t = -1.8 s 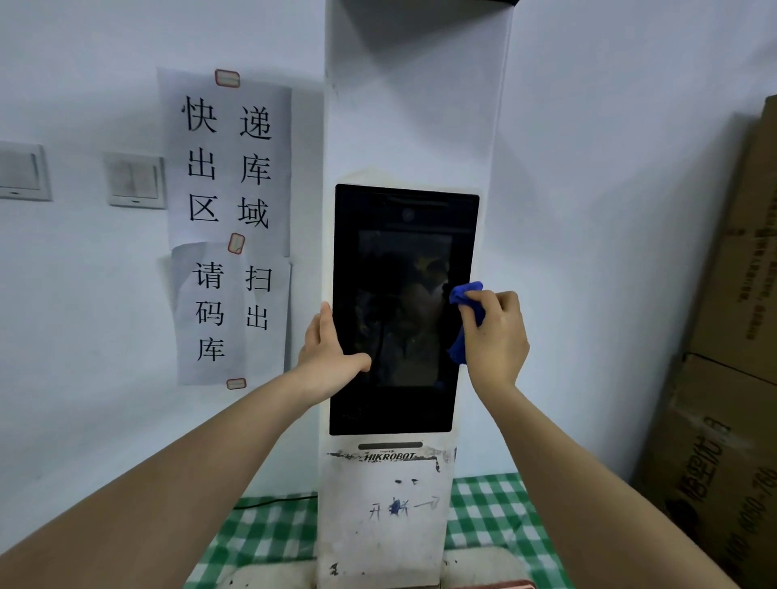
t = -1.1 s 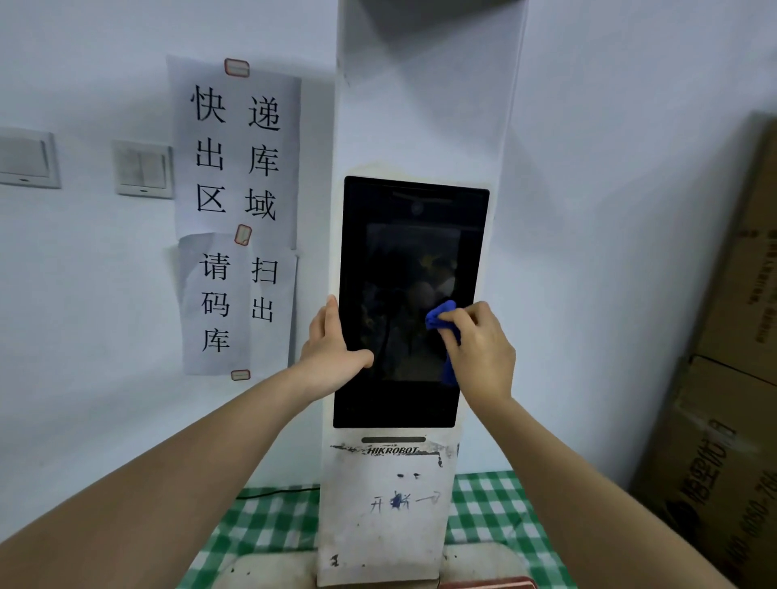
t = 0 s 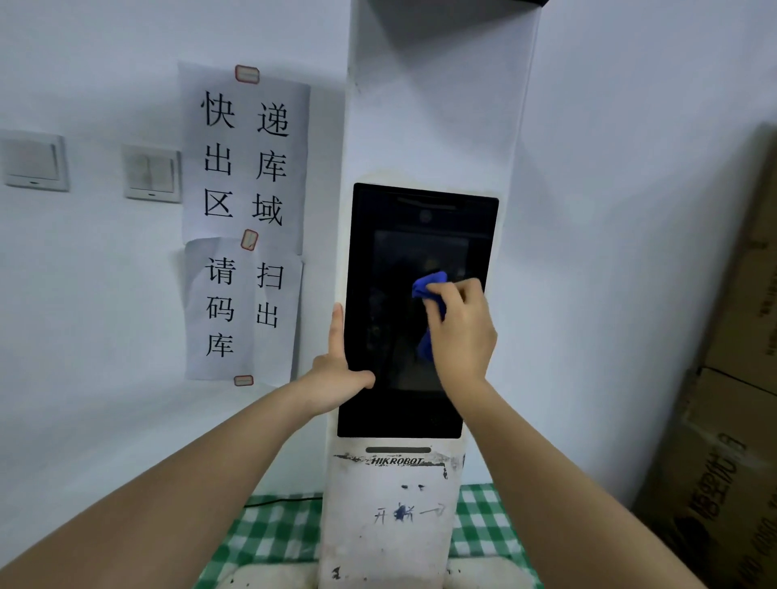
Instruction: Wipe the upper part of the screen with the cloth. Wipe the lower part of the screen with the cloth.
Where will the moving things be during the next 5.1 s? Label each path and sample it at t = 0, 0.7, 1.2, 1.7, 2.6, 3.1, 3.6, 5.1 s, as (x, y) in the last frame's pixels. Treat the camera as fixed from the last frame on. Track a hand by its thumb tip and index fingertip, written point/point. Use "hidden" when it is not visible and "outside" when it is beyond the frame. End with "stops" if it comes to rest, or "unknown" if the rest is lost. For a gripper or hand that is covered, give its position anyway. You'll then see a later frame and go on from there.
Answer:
blue cleaning cloth: (430, 295) (381, 311) (378, 285) (361, 283) (346, 311) (344, 346) (356, 364) (416, 322)
left hand: (373, 379)/(344, 301) (364, 375)/(337, 300) (359, 378)/(330, 328) (357, 388)/(330, 330) (353, 386)/(334, 336) (352, 395)/(340, 356) (354, 397)/(332, 354) (366, 396)/(330, 335)
right hand: (432, 298)/(435, 285) (391, 323)/(391, 310) (385, 297)/(387, 283) (370, 296)/(373, 280) (359, 327)/(358, 310) (365, 371)/(357, 348) (382, 395)/(368, 369) (422, 334)/(422, 319)

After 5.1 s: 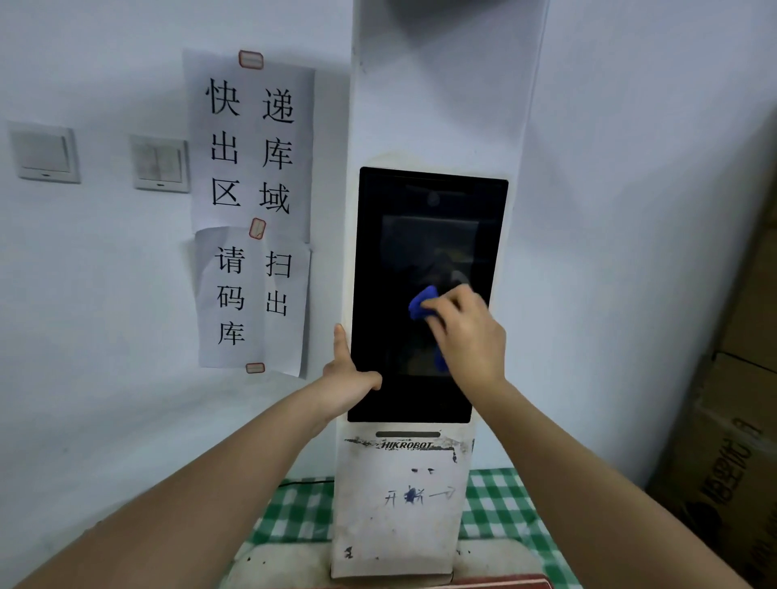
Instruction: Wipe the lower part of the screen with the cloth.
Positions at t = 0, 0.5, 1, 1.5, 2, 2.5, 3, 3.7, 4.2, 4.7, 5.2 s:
blue cleaning cloth: (425, 307) (433, 304) (438, 312) (448, 326) (457, 339) (474, 341) (483, 341) (478, 344) (473, 356) (469, 348) (459, 346)
left hand: (376, 380)/(339, 321) (377, 379)/(338, 322) (377, 379)/(339, 323) (378, 379)/(337, 325) (392, 375)/(336, 322) (391, 376)/(337, 322) (389, 377)/(337, 323) (387, 384)/(341, 322) (380, 391)/(338, 320) stops
right hand: (431, 319)/(431, 304) (437, 312)/(439, 298) (444, 324)/(446, 310) (456, 334)/(454, 324) (469, 351)/(465, 339) (483, 346)/(476, 339) (485, 344)/(482, 333) (484, 351)/(480, 339) (478, 362)/(473, 352) (473, 354)/(471, 344) (465, 355)/(464, 345)

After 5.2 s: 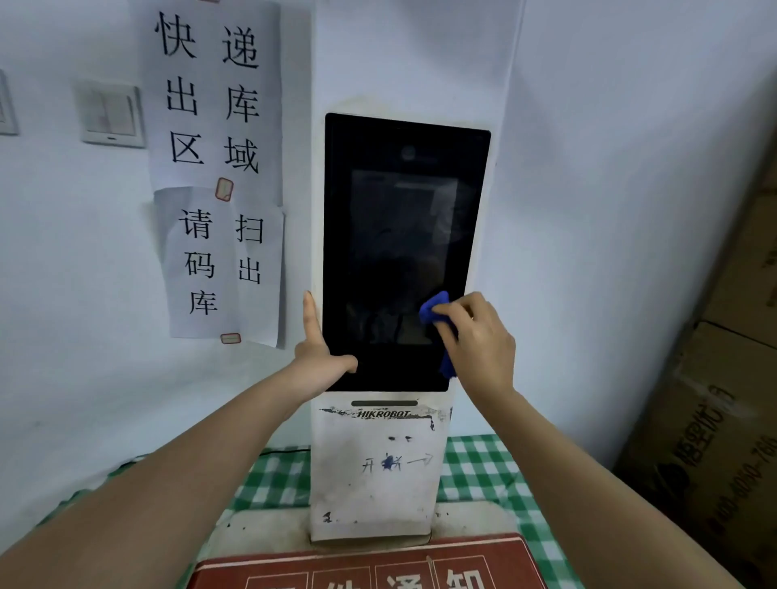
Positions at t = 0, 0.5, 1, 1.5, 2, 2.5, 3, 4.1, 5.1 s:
blue cleaning cloth: (436, 313) (434, 305) (415, 314) (406, 302) (399, 299) (386, 306) (376, 298) (329, 319) (320, 353)
left hand: (354, 361)/(311, 289) (352, 359)/(310, 289) (356, 354)/(308, 292) (360, 360)/(312, 297) (355, 365)/(311, 298) (353, 365)/(311, 299) (352, 365)/(311, 297) (341, 378)/(311, 307) (331, 394)/(315, 340)
right hand: (442, 322)/(441, 312) (438, 314)/(437, 302) (421, 321)/(420, 310) (413, 313)/(411, 300) (404, 307)/(405, 292) (390, 315)/(391, 300) (381, 310)/(381, 292) (354, 338)/(343, 322) (355, 373)/(337, 355)

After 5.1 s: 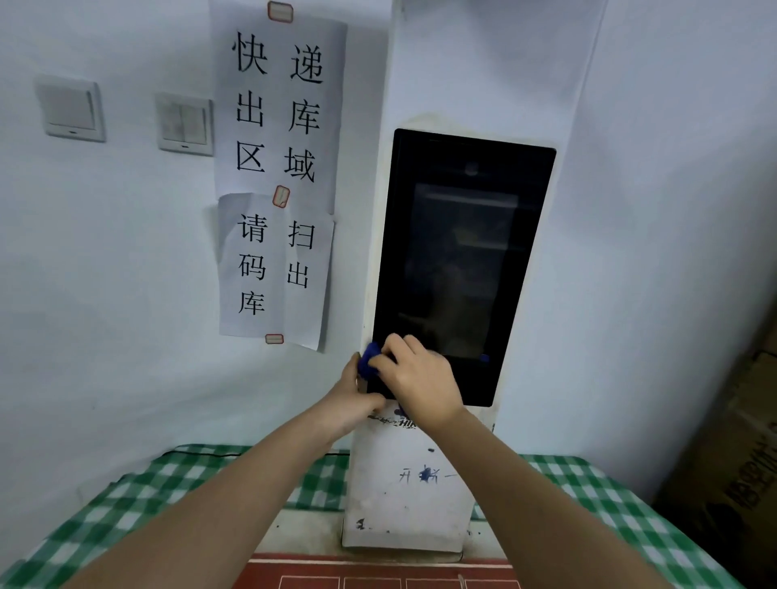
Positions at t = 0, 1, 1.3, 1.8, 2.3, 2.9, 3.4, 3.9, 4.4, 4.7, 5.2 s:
blue cleaning cloth: (369, 361) (415, 337) (416, 363) (437, 365) (457, 359) (499, 345) (503, 357) (502, 366) (488, 381) (487, 373) (480, 387)
left hand: (381, 402)/(365, 347) (391, 404)/(355, 350) (393, 405)/(355, 349) (395, 407)/(357, 349) (397, 409)/(357, 350) (407, 404)/(355, 351) (405, 407)/(354, 351) stops
right hand: (402, 383)/(385, 363) (430, 354)/(424, 335) (436, 378)/(425, 362) (453, 380)/(446, 362) (478, 373)/(468, 356) (504, 353)/(503, 340) (506, 365)/(504, 351) (506, 372)/(505, 360) (488, 388)/(488, 377) (487, 381)/(485, 370) (481, 392)/(479, 382)

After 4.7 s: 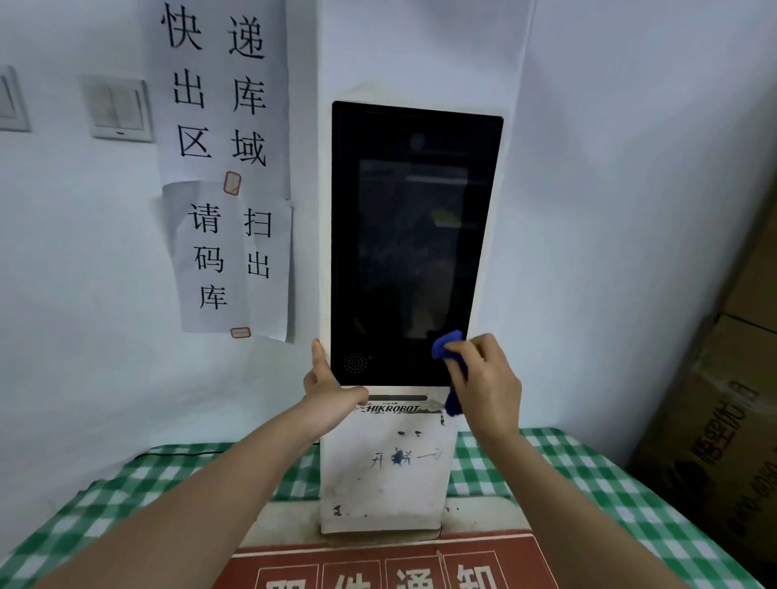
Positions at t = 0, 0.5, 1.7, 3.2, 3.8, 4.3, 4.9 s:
blue cleaning cloth: (449, 352) (443, 367) (426, 352) (404, 350) (386, 343) (379, 364) (362, 347)
right hand: (450, 360)/(447, 350) (444, 372)/(441, 362) (427, 353)/(424, 347) (405, 357)/(405, 348) (389, 352)/(392, 342) (383, 372)/(385, 361) (366, 356)/(370, 345)

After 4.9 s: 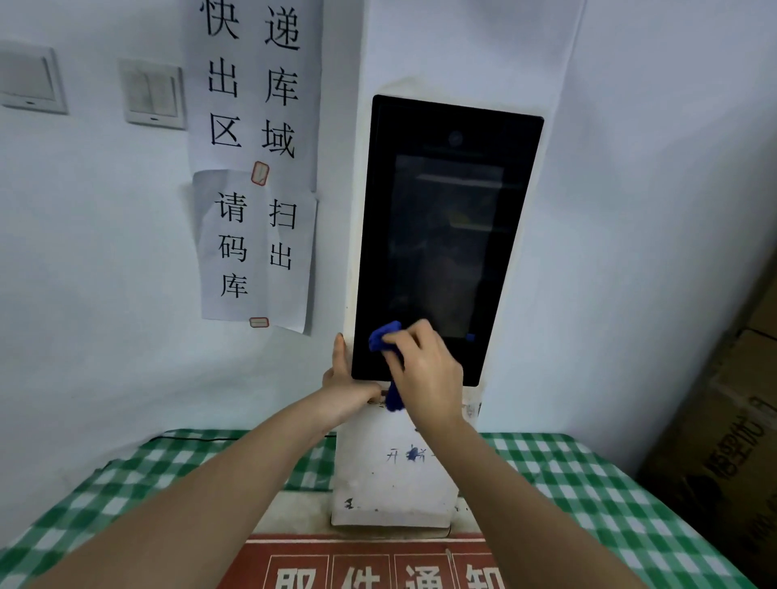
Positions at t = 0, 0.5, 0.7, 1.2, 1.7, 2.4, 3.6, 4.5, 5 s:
blue cleaning cloth: (386, 342) (381, 352) (382, 354) (369, 340) (364, 318) (352, 340) (373, 384) (425, 344) (445, 341)
left hand: (377, 396)/(338, 332) (375, 397)/(338, 332) (375, 399)/(340, 335) (368, 407)/(340, 334) (364, 404)/(340, 332) (344, 405)/(337, 359) (364, 397)/(352, 369) (384, 393)/(347, 366) (383, 394)/(343, 365)
right hand: (390, 352)/(394, 341) (385, 364)/(388, 352) (386, 369)/(388, 355) (375, 351)/(378, 339) (368, 329)/(371, 315) (364, 363)/(364, 342) (398, 424)/(387, 392) (428, 354)/(431, 341) (445, 349)/(449, 338)

